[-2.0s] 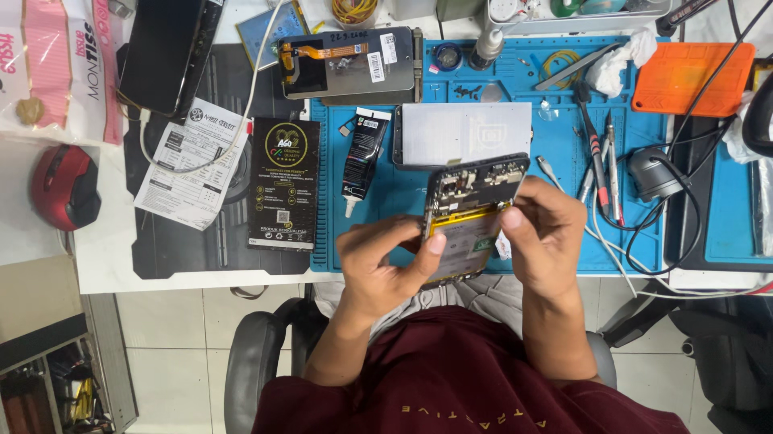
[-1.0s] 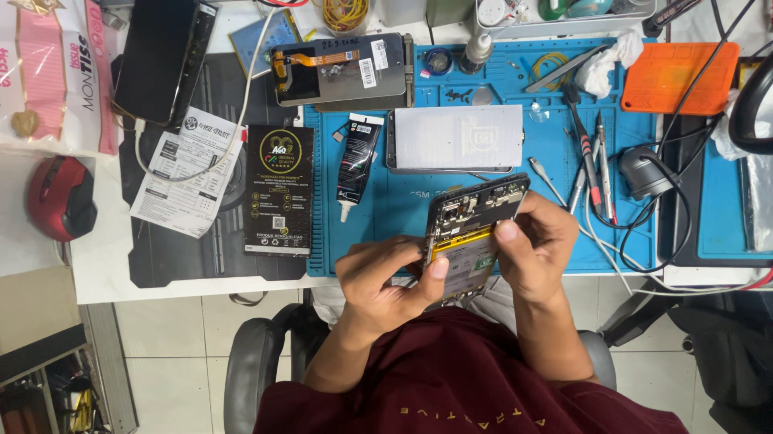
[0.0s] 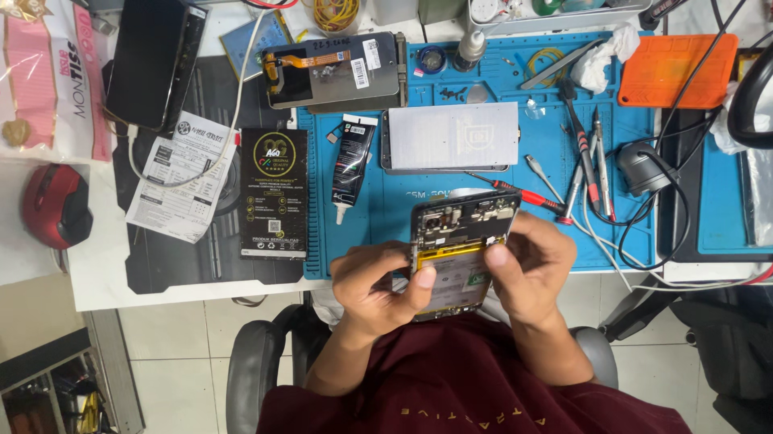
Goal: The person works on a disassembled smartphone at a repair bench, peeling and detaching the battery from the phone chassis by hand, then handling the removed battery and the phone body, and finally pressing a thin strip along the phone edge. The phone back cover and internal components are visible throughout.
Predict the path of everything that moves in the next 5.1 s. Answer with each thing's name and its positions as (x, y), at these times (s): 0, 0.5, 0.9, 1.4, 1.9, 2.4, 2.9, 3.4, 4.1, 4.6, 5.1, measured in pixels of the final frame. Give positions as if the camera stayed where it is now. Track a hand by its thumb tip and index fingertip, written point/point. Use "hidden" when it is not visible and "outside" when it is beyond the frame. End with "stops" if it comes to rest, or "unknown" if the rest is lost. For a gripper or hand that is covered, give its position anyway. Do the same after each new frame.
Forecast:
opened smartphone with yellow-edged battery: (459, 253) (456, 251) (468, 247) (478, 239) (483, 220) (465, 208) (457, 218) (464, 223) (461, 225) (425, 203) (420, 203)
left hand: (432, 265)/(417, 261) (429, 272)/(417, 259) (443, 273)/(430, 263) (459, 263)/(444, 245) (462, 243)/(446, 234) (450, 226)/(457, 227) (474, 220)/(472, 214) (478, 226)/(473, 220) (476, 223)/(467, 218) (456, 212)/(421, 218) (446, 207)/(404, 224)
right hand: (496, 248)/(490, 228) (484, 259)/(523, 229) (498, 237)/(513, 228) (505, 224)/(507, 213) (500, 202)/(501, 197) (489, 204)/(493, 200) (492, 215)/(490, 207) (486, 221)/(489, 213) (491, 213)/(487, 211) (535, 174)/(554, 168) (460, 203)/(462, 174)

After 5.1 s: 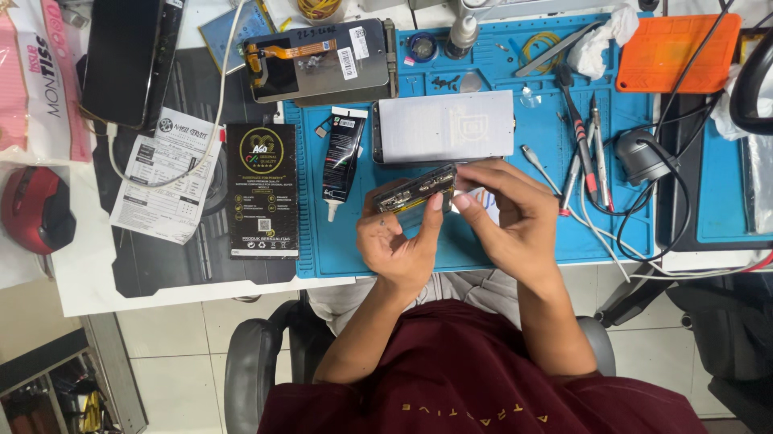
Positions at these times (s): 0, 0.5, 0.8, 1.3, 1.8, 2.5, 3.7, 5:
opened smartphone with yellow-edged battery: (413, 198) (410, 193) (411, 192) (420, 190) (416, 182) (402, 199) (413, 289) (421, 249)
left hand: (441, 200)/(398, 219) (433, 194)/(390, 183) (433, 193)/(391, 186) (443, 191)/(400, 179) (432, 170)/(386, 142) (421, 187)/(390, 142) (434, 235)/(386, 184) (401, 274)/(382, 178)
right hand: (454, 197)/(457, 166) (479, 185)/(468, 176) (497, 179)/(484, 180) (509, 171)/(498, 178) (533, 142)/(589, 100) (436, 212)/(443, 191) (439, 252)/(444, 221) (445, 215)/(436, 197)

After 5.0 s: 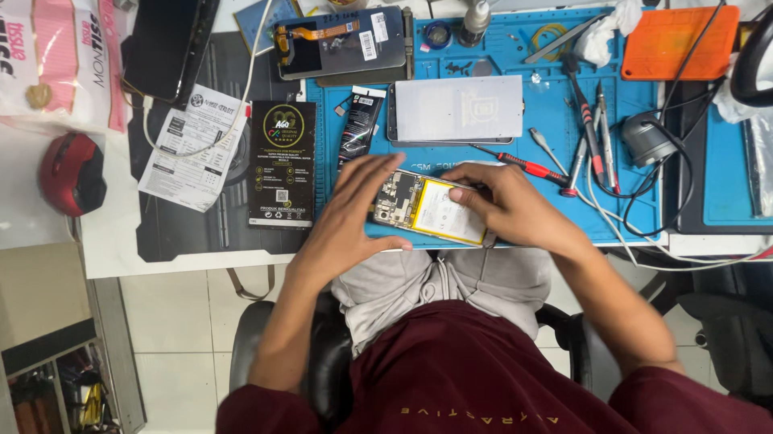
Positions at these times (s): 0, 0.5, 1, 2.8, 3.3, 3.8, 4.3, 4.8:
opened smartphone with yellow-edged battery: (431, 207) (434, 209) (392, 219) (471, 208) stops
white plastic card with logo: hidden hidden (506, 185) (527, 162) hidden hidden hidden hidden
left hand: (410, 251)/(396, 153) (398, 251)/(399, 173) (355, 265)/(348, 187) (420, 254)/(416, 181) (443, 249)/(447, 183) (447, 251)/(442, 182) (444, 257)/(442, 185) (428, 252)/(423, 190)
right hand: (454, 195)/(446, 181) (458, 203)/(447, 179) (501, 229)/(481, 182) (521, 157)/(539, 118) unknown

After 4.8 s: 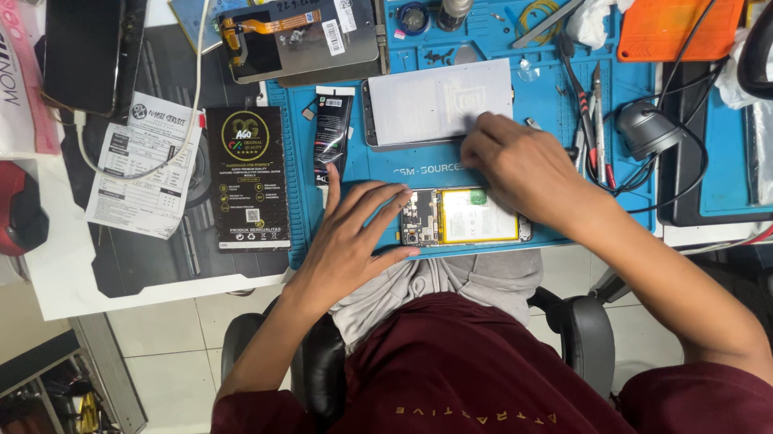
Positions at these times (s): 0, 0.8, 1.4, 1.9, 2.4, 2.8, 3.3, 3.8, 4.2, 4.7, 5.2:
opened smartphone with yellow-edged battery: (464, 216) (464, 216) (460, 218) (468, 221) (510, 214) (533, 198) (533, 194) (532, 194) (533, 194) (533, 192) (525, 177)
left hand: (416, 258)/(407, 193) (431, 260)/(426, 206) (429, 258)/(429, 209) (439, 245)/(443, 190) (527, 216)/(502, 142) (561, 195)/(530, 114) (561, 193)/(532, 109) (563, 194)/(529, 113) (561, 195)/(529, 114) (565, 197)/(530, 113) (529, 96)/(527, 41)
right hand: (481, 163)/(472, 153) (502, 224)/(506, 200) (468, 250)/(470, 201) (474, 249)/(474, 154) (518, 223)/(535, 116) (527, 211)/(559, 111) (532, 209)/(565, 111) (533, 209)/(567, 110) (530, 208)/(564, 112) (532, 205)/(567, 121) (530, 199)/(569, 124)

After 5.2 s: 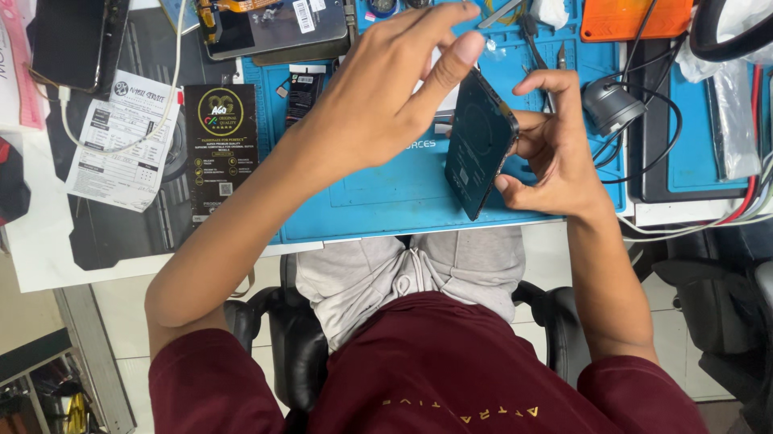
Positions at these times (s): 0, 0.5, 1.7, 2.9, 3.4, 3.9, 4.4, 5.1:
left hand: (469, 52)/(474, 8) (496, 156)/(479, 93) (326, 134)/(316, 125) (379, 143)/(369, 147) (428, 172)/(365, 70) (503, 209)/(441, 71) (501, 206)/(442, 74) unknown
right hand: (495, 175)/(528, 98) (501, 175)/(534, 99) (507, 169)/(540, 97) (510, 171)/(546, 96) (506, 171)/(543, 102) (511, 175)/(546, 112) stops

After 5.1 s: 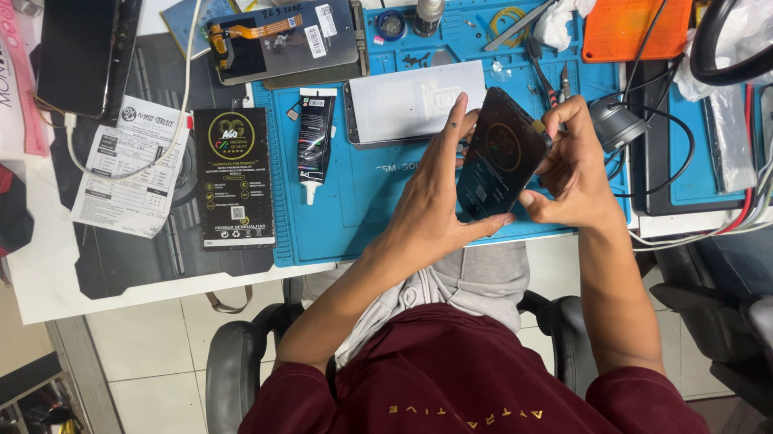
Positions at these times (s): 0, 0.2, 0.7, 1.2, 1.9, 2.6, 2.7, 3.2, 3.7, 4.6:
opened smartphone with yellow-edged battery: (501, 158) (501, 158) (502, 158) (500, 158) (475, 175) (429, 220) (430, 220) (434, 216) (438, 214) (443, 227)
right hand: (521, 192)/(550, 131) (522, 190)/(551, 131) (522, 189)/(553, 132) (521, 188)/(552, 133) (497, 214)/(531, 155) (437, 263)/(462, 196) (439, 265)/(464, 197) (449, 257)/(470, 187) (452, 258)/(476, 186) (450, 267)/(473, 195)

